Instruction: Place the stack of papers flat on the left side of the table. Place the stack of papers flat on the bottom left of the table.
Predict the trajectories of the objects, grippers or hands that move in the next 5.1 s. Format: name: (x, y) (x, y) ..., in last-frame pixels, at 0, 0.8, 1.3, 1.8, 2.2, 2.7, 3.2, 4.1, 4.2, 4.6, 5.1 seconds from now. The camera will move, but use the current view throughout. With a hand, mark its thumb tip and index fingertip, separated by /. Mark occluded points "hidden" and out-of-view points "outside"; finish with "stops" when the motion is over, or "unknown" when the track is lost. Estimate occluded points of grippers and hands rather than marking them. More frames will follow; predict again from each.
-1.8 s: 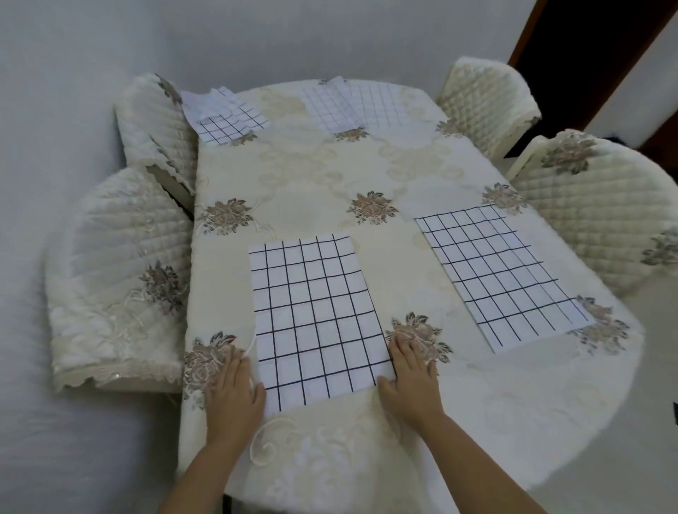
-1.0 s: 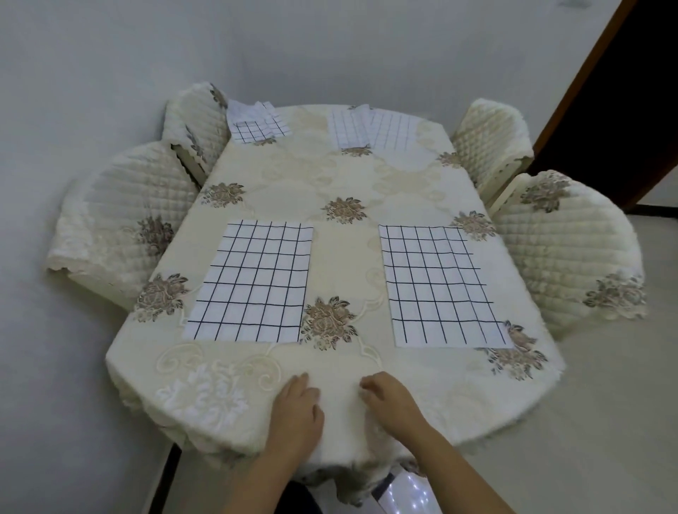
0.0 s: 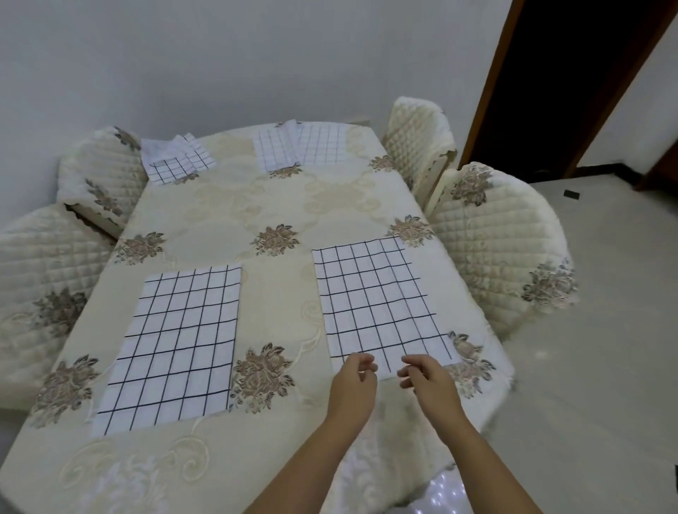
left hand: (369, 369)/(379, 356) outside outside (633, 128)/(644, 122) (565, 94)/(576, 86) (465, 65)/(472, 56) (399, 51)/(404, 44) (313, 90)/(311, 83) (314, 98)/(311, 91) (318, 120)/(313, 115) (324, 125)/(322, 128)
right hand: (412, 367)/(400, 360) outside outside outside (600, 86)/(596, 82) (485, 51)/(483, 47) (414, 41)/(412, 38) (301, 83)/(301, 83) (294, 90)/(296, 89) (265, 118)/(259, 124) (264, 138)/(263, 129)

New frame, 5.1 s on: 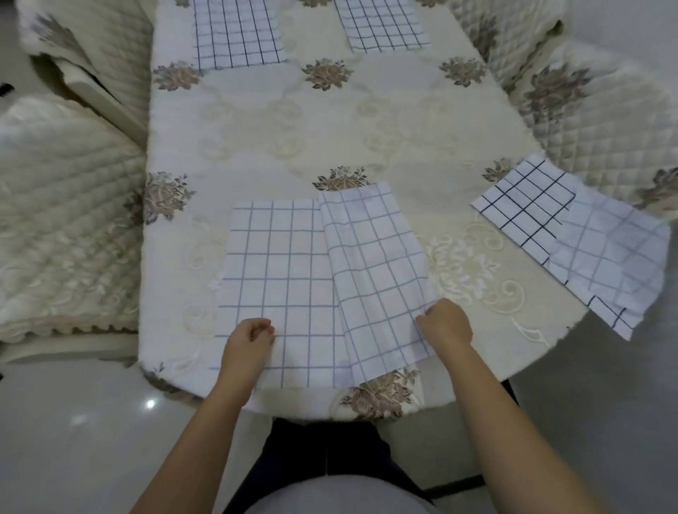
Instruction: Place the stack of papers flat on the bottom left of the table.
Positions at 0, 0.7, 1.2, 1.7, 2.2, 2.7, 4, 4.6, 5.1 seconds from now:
white grid-patterned cloth placemat: (326, 286) (285, 279) (286, 293) (280, 286) (279, 283) (277, 280) (279, 280) (277, 278) (284, 278)
left hand: (266, 328)/(272, 321) (206, 308)/(214, 312) (218, 338)/(210, 344) (218, 340)/(205, 349) (214, 339)/(205, 350) (211, 338)/(210, 344) (288, 323)/(286, 296) (236, 310)/(227, 288) (267, 282)/(263, 257)
right hand: (424, 317)/(430, 323) (246, 312)/(243, 311) (348, 306)/(359, 307) (344, 292)/(345, 296) (342, 282)/(342, 291) (338, 274)/(344, 284) (293, 319)/(298, 290) (322, 293)/(329, 270) (293, 259)/(299, 241)

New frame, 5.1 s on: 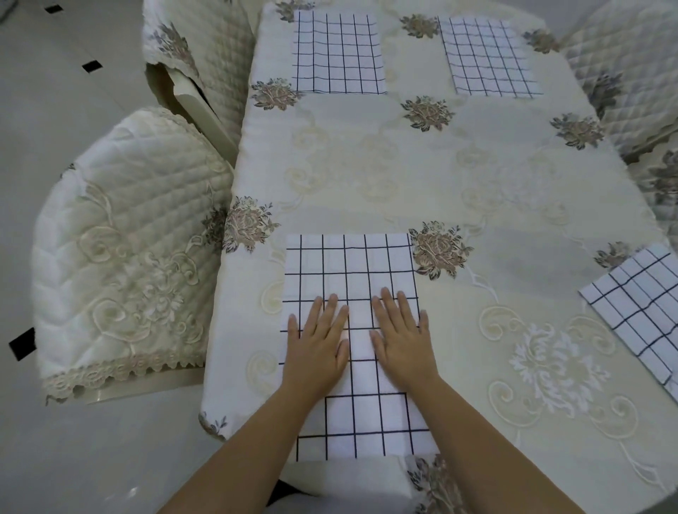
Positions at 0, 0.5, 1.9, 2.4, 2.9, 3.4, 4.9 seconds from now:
white grid-patterned cloth placemat: (355, 334) (352, 330) (354, 339) (353, 342) (355, 344) (349, 338) (342, 312)
left hand: (342, 342)/(339, 310) (333, 283)/(325, 256) (266, 343)/(249, 317) (300, 386)/(267, 385) (300, 394)/(260, 378) (280, 385)/(276, 390) (271, 376)/(263, 384)
right hand: (375, 323)/(379, 299) (384, 274)/(391, 251) (417, 328)/(426, 300) (406, 380)/(424, 385) (424, 378)/(434, 384) (420, 375)/(433, 382) (415, 363)/(427, 371)

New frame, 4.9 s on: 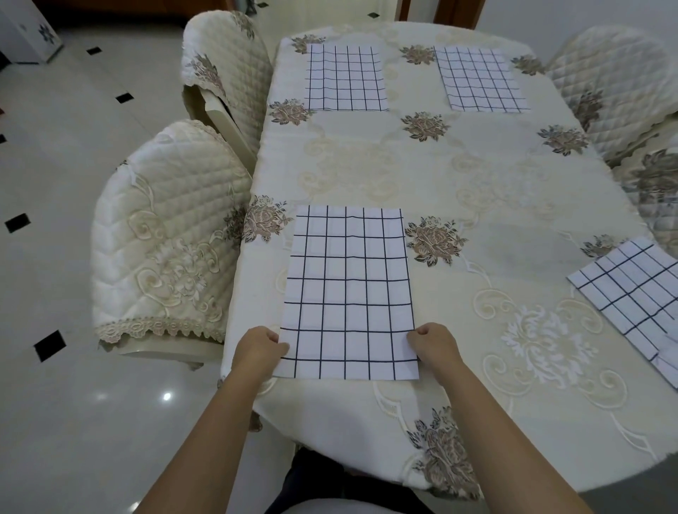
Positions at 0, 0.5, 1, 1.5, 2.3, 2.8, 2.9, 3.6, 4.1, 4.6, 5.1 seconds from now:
left hand: (284, 345)/(277, 348) (282, 337)/(279, 337) (282, 342)/(281, 339) (279, 342)/(269, 326) (295, 342)/(288, 316) (345, 319)/(343, 296) (340, 307)/(337, 283) (340, 227)/(312, 204) (313, 231)/(300, 218) (291, 300)/(285, 287) (286, 342)/(281, 324)
right hand: (414, 336)/(424, 339) (419, 333)/(425, 339) (414, 335)/(417, 346) (418, 329)/(423, 327) (402, 335)/(408, 310) (355, 311)/(356, 287) (362, 303)/(362, 277) (372, 230)/(375, 211) (386, 236)/(390, 217) (408, 310)/(414, 285) (414, 363)/(421, 330)

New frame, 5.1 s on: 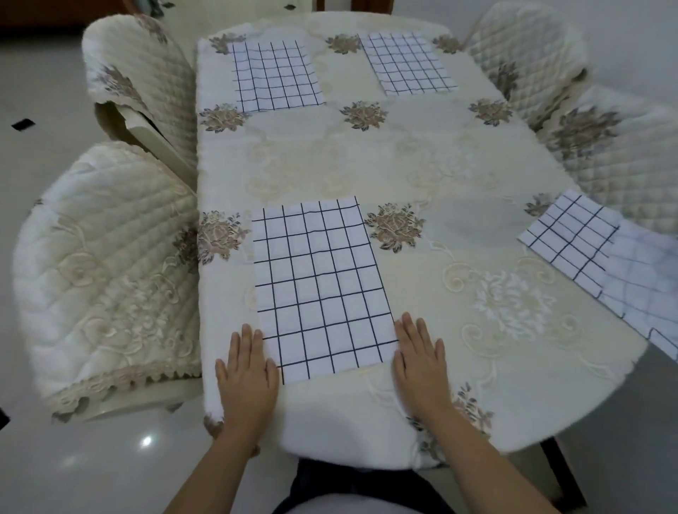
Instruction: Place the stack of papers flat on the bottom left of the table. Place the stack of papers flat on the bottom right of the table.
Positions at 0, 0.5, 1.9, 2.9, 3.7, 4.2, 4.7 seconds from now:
white grid-patterned cloth placemat: (612, 260) (612, 260) (613, 266) (483, 272) (458, 290) stops
left hand: (269, 360)/(259, 341) (343, 356)/(345, 331) (616, 312)/(603, 304) (485, 298)/(494, 305) (431, 322)/(434, 330) (437, 332)/(437, 326) (433, 331)/(433, 327)
right hand: (400, 349)/(400, 316) (432, 345)/(423, 339) (643, 305)/(674, 279) (490, 271)/(485, 249) (519, 281)/(516, 287) (461, 341)/(473, 279) (454, 340)/(480, 299)

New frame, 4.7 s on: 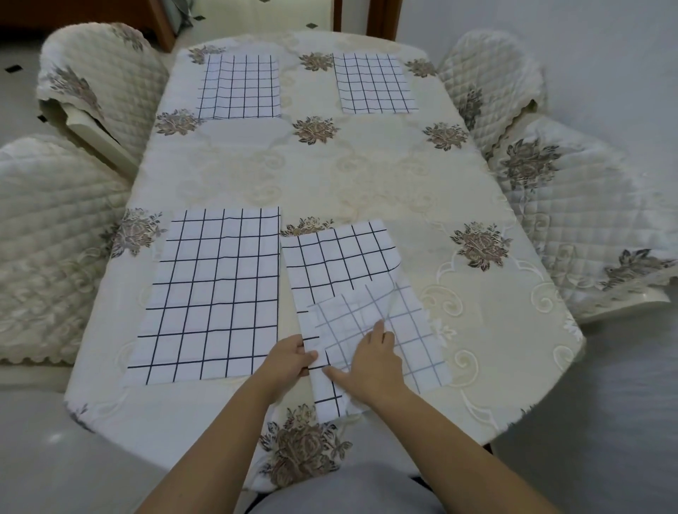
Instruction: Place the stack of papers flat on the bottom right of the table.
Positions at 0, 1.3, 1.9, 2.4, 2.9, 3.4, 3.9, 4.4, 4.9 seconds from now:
white grid-patterned cloth placemat: (355, 313) (359, 313) (417, 296) (444, 275) (440, 280) (437, 281) (434, 281) (430, 282) (428, 282)
left hand: (316, 350)/(321, 346) (321, 346)/(313, 339) (373, 325)/(375, 295) (396, 287)/(386, 275) (382, 302)/(372, 291) (376, 303)/(373, 303) (374, 305)/(374, 306) (385, 320)/(380, 304) (398, 333)/(385, 302)
right hand: (326, 362)/(372, 324) (439, 354)/(449, 344) (473, 325)/(490, 326) (504, 313)/(514, 314) (501, 321)/(507, 324) (496, 322)/(511, 325) (496, 316)/(499, 324) (460, 331)/(466, 310) (491, 310)/(500, 302)

